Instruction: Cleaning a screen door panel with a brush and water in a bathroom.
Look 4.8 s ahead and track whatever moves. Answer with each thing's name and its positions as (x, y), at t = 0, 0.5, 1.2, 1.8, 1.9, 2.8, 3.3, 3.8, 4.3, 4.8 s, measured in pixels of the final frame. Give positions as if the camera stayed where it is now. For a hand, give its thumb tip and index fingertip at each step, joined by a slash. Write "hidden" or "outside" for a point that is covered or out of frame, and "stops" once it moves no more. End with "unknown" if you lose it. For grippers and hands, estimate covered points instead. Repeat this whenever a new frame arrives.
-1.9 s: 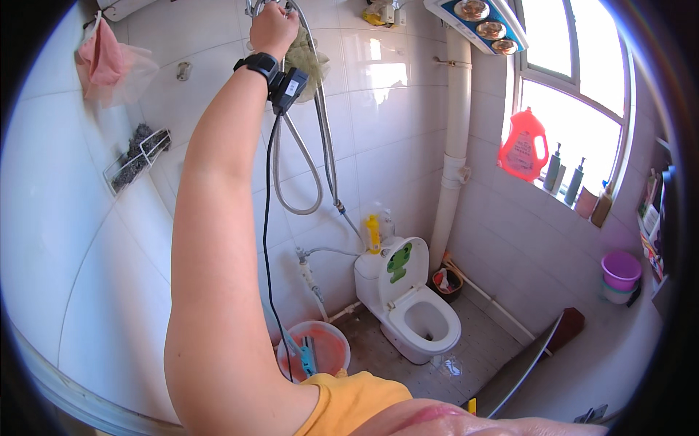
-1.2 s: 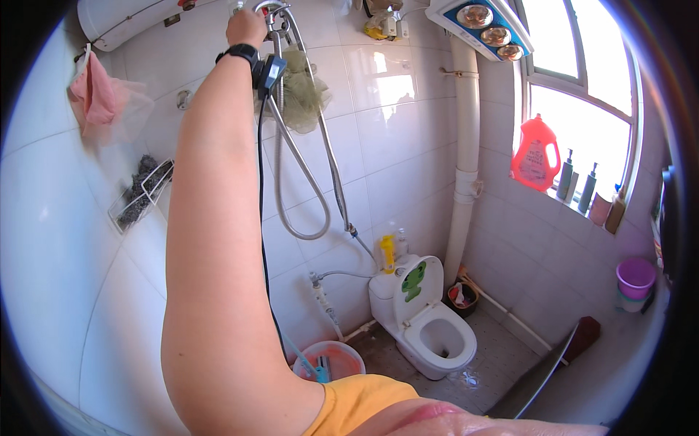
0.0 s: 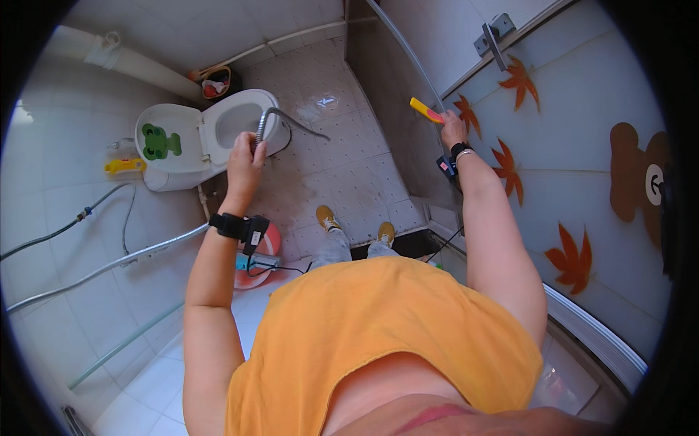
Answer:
metal shower hose: (191, 234) (206, 230) (209, 232) (221, 224) (225, 225) (232, 222) (191, 207) (127, 184) (115, 225) (203, 227)
yellow scrub brush: (426, 110) (439, 103) (444, 111) (398, 146) (391, 147) (446, 203) (428, 150) (424, 149) (420, 148) (416, 146)
framed mesh screen panel: (399, 109) (402, 113) (403, 118) (380, 76) stops
left hand: (266, 139)/(258, 138) (299, 147)/(289, 143) (306, 162)/(297, 156) (336, 193)/(330, 186) (343, 210)/(338, 203) (312, 223)/(312, 217) (250, 212)/(252, 203) unknown
right hand: (445, 117)/(440, 113) (450, 123)/(446, 112) (457, 124)/(454, 113) (385, 153)/(378, 149) (380, 152)/(372, 147) (431, 209)/(432, 207) (421, 148)/(419, 154) (389, 125)/(389, 130) (385, 130)/(384, 134) (395, 148)/(397, 147)

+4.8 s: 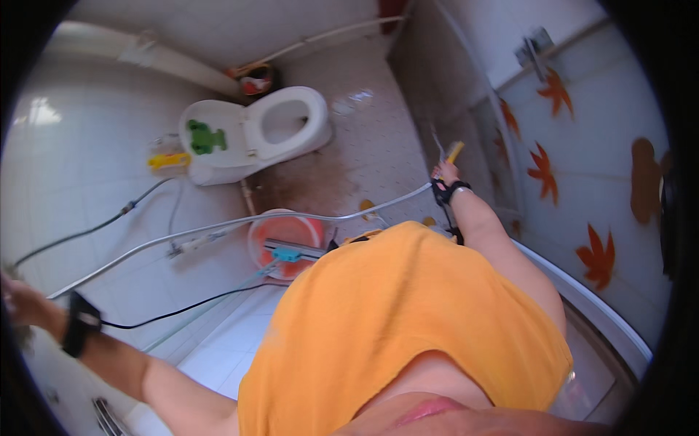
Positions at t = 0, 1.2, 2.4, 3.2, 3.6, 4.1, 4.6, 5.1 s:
metal shower hose: (251, 220) (350, 249) (373, 241) (377, 268) (388, 243) (377, 260) (371, 256) (367, 257)
yellow scrub brush: (453, 153) (487, 181) (470, 213) (476, 222) (497, 226) (506, 213) (512, 191) (507, 212)
left hand: (39, 233)/(26, 226) (416, 255)/(410, 241) (431, 174)/(434, 179) (434, 178)/(431, 172) (455, 196)/(451, 193) (444, 244)/(436, 238) (434, 254)/(433, 247) (433, 265)/(433, 260)
right hand: (435, 153)/(436, 152) (475, 192)/(477, 191) (460, 225)/(457, 221) (468, 234)/(468, 235) (486, 233)/(485, 235) (493, 221)/(493, 221) (499, 203)/(500, 203) (495, 223)/(493, 222)

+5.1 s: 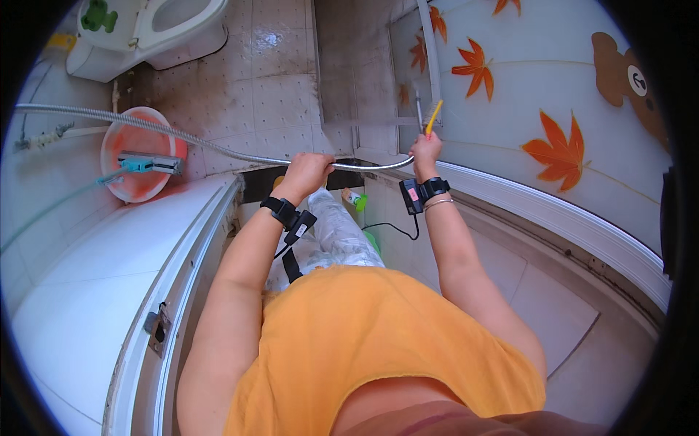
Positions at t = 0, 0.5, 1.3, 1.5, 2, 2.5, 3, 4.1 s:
metal shower hose: (235, 154) (236, 169) (242, 170) (242, 171) (232, 174) (226, 178) (218, 164) (241, 133)
yellow scrub brush: (434, 117) (421, 116) (409, 117) (403, 120) (386, 123) (372, 116) (371, 82) (408, 35)
left hand: (329, 165)/(328, 160) (332, 172)/(331, 169) (338, 180)/(337, 176) (336, 184)/(335, 181) (331, 183)/(330, 180) (318, 177)/(318, 174) (313, 154)/(313, 150) (325, 107)/(328, 99)
right hand: (416, 129)/(413, 128) (412, 133)/(411, 133) (404, 135)/(400, 136) (400, 135)/(396, 136) (389, 138)/(386, 141) (376, 129)/(373, 131) (372, 97)/(368, 99) (396, 54)/(396, 49)

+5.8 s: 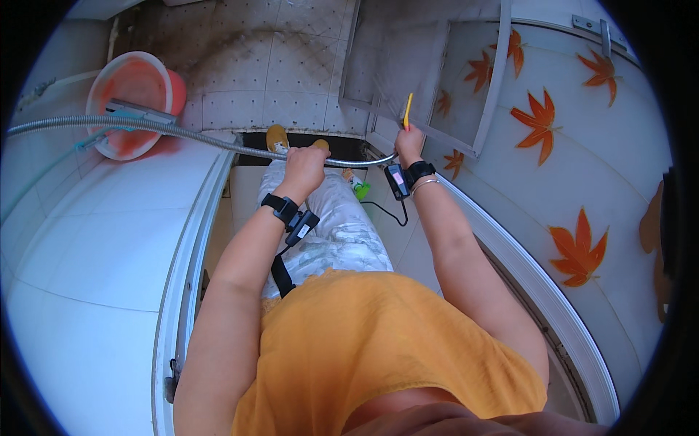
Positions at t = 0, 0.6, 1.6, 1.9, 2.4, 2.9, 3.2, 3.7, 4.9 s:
metal shower hose: (224, 145) (225, 149) (232, 137) (233, 149) (227, 136) (184, 123) (114, 83) (97, 23) hidden
yellow scrub brush: (406, 110) (405, 111) (437, 139) (448, 133) (423, 122) (405, 51) outside (398, 4) outside
left hand: (319, 159)/(326, 154) (328, 165)/(335, 160) (338, 167)/(346, 162) (338, 165)/(348, 158) (338, 164)/(337, 159) (317, 129)/(314, 115) (225, 5)/outside unknown
right hand: (403, 129)/(400, 126) (398, 132)/(396, 130) (424, 156)/(426, 146) (427, 148)/(430, 139) (405, 132)/(404, 127) (387, 73)/(387, 72) (379, 37)/(377, 34) (389, 14)/(386, 18) outside

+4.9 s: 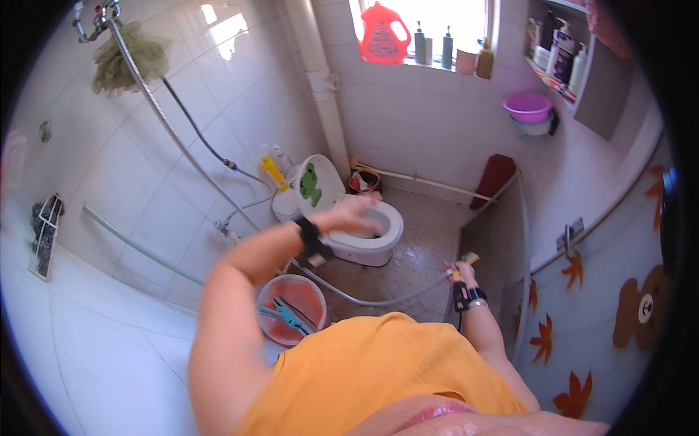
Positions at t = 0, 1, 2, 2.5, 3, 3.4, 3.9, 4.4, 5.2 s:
metal shower hose: (246, 218) (209, 198) (171, 126) (187, 200) (204, 182) stops
yellow scrub brush: (466, 262) (446, 257) (473, 301) (486, 324) (509, 308) (520, 297) (509, 280) (518, 292) (526, 367)
framed mesh screen panel: (494, 262) (494, 262) (494, 262) (494, 262) (494, 262) (499, 287) (484, 286) (482, 270) (480, 257)
left hand: (388, 241)/(389, 209) (233, 151)/(232, 150) (109, 1)/(107, 4) (99, 17)/(94, 20) (166, 106)/(149, 92) (306, 251)/(296, 239) (353, 285)/(347, 274) (397, 264)/(397, 257) (449, 107)/(452, 79)
right hand: (451, 252)/(453, 251) (442, 261)/(438, 263) (465, 296)/(464, 301) (475, 301)/(468, 308) (509, 321)/(512, 315) (516, 311)/(521, 306) (502, 291)/(506, 293) (505, 309)/(512, 309) (510, 372)/(513, 371)

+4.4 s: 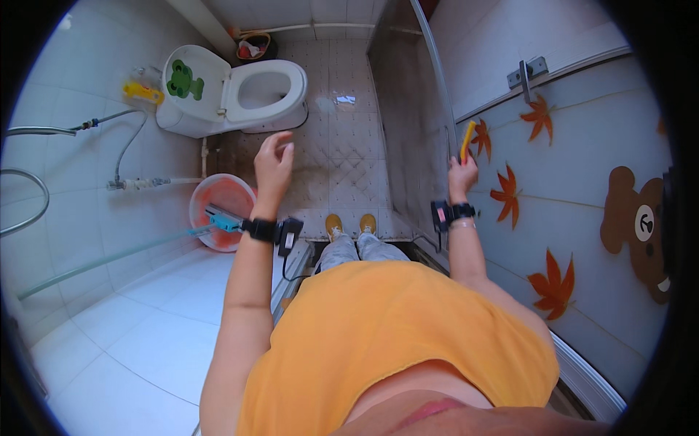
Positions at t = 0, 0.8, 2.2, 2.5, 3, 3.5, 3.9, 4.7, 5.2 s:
yellow scrub brush: (467, 141) (492, 232) (463, 189) (455, 192) (432, 184) (402, 189) (341, 182) (339, 170) (293, 168)
framed mesh screen panel: (410, 125) (375, 105) (269, 81) (263, 105) (228, 140) (254, 144) (239, 161) (253, 165) (248, 179)
left hand: (295, 137)/(294, 128) outside unknown
right hand: (455, 161)/(463, 161) (475, 238)/(478, 236) (451, 194)/(455, 189) (439, 199)/(442, 194) (421, 197)/(422, 191) (398, 204)/(395, 198) (343, 199)/(338, 193) (337, 180)/(340, 172) (306, 183)/(303, 166)

